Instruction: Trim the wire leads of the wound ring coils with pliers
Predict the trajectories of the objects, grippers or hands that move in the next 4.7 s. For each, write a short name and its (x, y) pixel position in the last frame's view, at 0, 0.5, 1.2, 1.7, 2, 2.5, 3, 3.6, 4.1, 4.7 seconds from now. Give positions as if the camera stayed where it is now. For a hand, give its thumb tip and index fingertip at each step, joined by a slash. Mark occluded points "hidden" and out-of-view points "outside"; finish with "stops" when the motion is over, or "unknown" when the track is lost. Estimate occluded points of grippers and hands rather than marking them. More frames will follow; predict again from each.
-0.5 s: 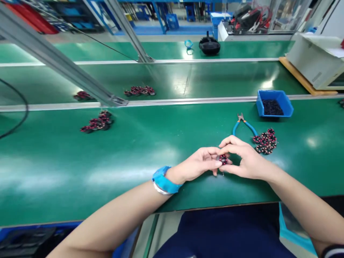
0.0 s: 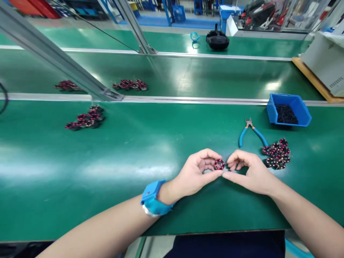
blue-handled cutting pliers: (250, 129) (250, 129) (244, 130) (233, 144) (244, 160) (236, 175) (235, 176) (239, 171) (234, 176) (234, 177)
wound ring coil: (219, 164) (220, 166) (213, 163) (214, 164) (208, 170) (207, 172) (207, 172) (207, 174) stops
left hand: (224, 175)/(221, 160) (226, 174)/(219, 166) (224, 173)/(216, 161) (222, 174)/(217, 164) (217, 181)/(217, 166) (215, 183)/(219, 168) (214, 184)/(219, 169) (215, 186)/(218, 170) (215, 186)/(219, 172) (213, 190)/(219, 173)
right hand: (222, 177)/(227, 169) (229, 160)/(237, 171) (234, 143)/(247, 133) (239, 155)/(236, 140) (243, 172)/(232, 162) (241, 190)/(235, 191) (239, 190)/(239, 195) (241, 183)/(232, 176) (241, 189)/(234, 190) (241, 187)/(227, 180)

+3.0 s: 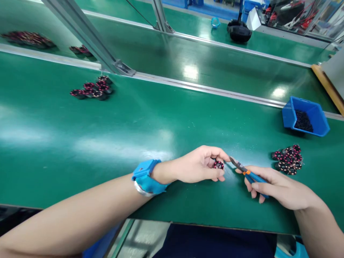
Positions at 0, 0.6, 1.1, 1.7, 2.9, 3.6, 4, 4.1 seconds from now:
blue-handled cutting pliers: (248, 173) (253, 169) (249, 173) (249, 174) (244, 173) (248, 156) (241, 168) (245, 171)
wound ring coil: (218, 165) (219, 167) (219, 168) (219, 170) (220, 173) (220, 154) (222, 150) (221, 151)
left hand: (226, 178)/(230, 164) (228, 180)/(229, 164) (228, 180)/(230, 167) (226, 184)/(230, 168) (227, 190)/(233, 173) (232, 167)/(227, 153) (229, 160)/(221, 149) (230, 161)/(222, 149)
right hand: (250, 187)/(248, 192) (252, 181)/(241, 172) (252, 187)/(244, 187) (251, 185)/(237, 176) (248, 183)/(232, 173) (245, 168)/(238, 153) (238, 179)/(245, 158) (249, 169)/(255, 149)

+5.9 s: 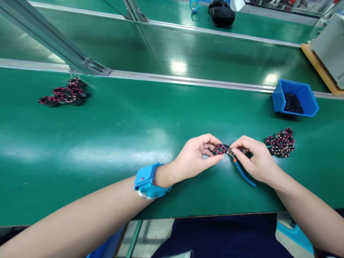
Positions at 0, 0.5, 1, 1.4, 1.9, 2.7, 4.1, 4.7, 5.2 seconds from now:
wound ring coil: (220, 149) (220, 150) (220, 151) (221, 154) (219, 153) (194, 123) stops
wound ring coil: hidden hidden hidden hidden hidden (271, 140) (228, 141) stops
left hand: (225, 159)/(223, 148) (225, 160)/(223, 149) (226, 161)/(221, 150) (226, 162)/(222, 156) (226, 160)/(222, 155) (256, 139)/(264, 140) (234, 150)/(226, 142) (235, 147)/(233, 139) (235, 147)/(234, 139)
right hand: (233, 151)/(230, 154) (231, 153)/(227, 155) (232, 153)/(228, 154) (230, 153)/(227, 157) (228, 157)/(218, 156) (283, 106)/(283, 101) (241, 135)/(240, 134) (239, 131)/(239, 131) (237, 135)/(237, 134)

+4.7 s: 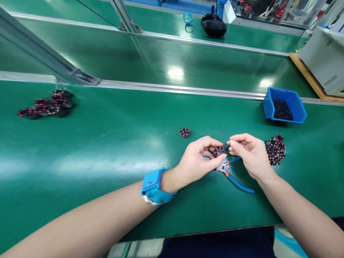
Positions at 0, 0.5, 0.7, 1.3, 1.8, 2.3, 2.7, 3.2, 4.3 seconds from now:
wound ring coil: (219, 151) (220, 151) (221, 151) (222, 153) (219, 150) (228, 150) (232, 140) (237, 134) (237, 134)
left hand: (226, 157)/(224, 148) (226, 158)/(225, 149) (227, 158)/(224, 149) (227, 161)/(226, 152) (223, 155)/(225, 146) (230, 158)/(220, 160) (227, 156)/(219, 155) (192, 140)/(181, 121) (260, 169)/(256, 159)
right hand: (229, 142)/(230, 141) (227, 145)/(228, 144) (230, 148)/(226, 142) (231, 152)/(227, 156) (229, 158)/(220, 150) (225, 153)/(225, 146) (230, 139)/(232, 141) (284, 118)/(286, 113) (274, 115)/(274, 116)

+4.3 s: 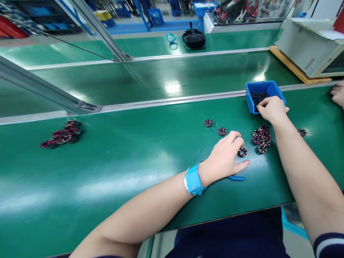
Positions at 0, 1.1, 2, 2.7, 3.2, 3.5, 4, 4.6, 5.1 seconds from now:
wound ring coil: (242, 152) (217, 168) (219, 161) (220, 162) (220, 162) (220, 162) (220, 161) (221, 161) (218, 158)
small black sleeve tube: hidden (267, 100) (228, 157) (228, 158) (228, 158) (229, 159) hidden hidden hidden
left hand: (248, 160)/(244, 151) (220, 176)/(221, 169) (222, 166)/(220, 160) (222, 166)/(221, 160) (222, 167)/(221, 162) (223, 168)/(222, 162) (222, 168)/(220, 160) (223, 167)/(220, 162) (221, 161)/(218, 156)
right hand: (259, 107)/(259, 108) (270, 104)/(269, 104) (235, 160)/(239, 161) (236, 161)/(239, 162) (236, 161)/(239, 162) (236, 162)/(239, 162) (229, 162)/(226, 158) (226, 158)/(224, 162) (225, 160)/(214, 157)

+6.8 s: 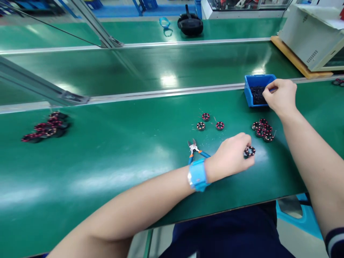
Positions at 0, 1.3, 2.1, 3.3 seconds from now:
wound ring coil: (249, 152) (227, 153) stops
left hand: (252, 157)/(251, 151) (227, 163)/(228, 147) stops
right hand: (268, 88)/(265, 89) (230, 140)/(231, 138) (230, 142)/(231, 139) (231, 147)/(229, 143)

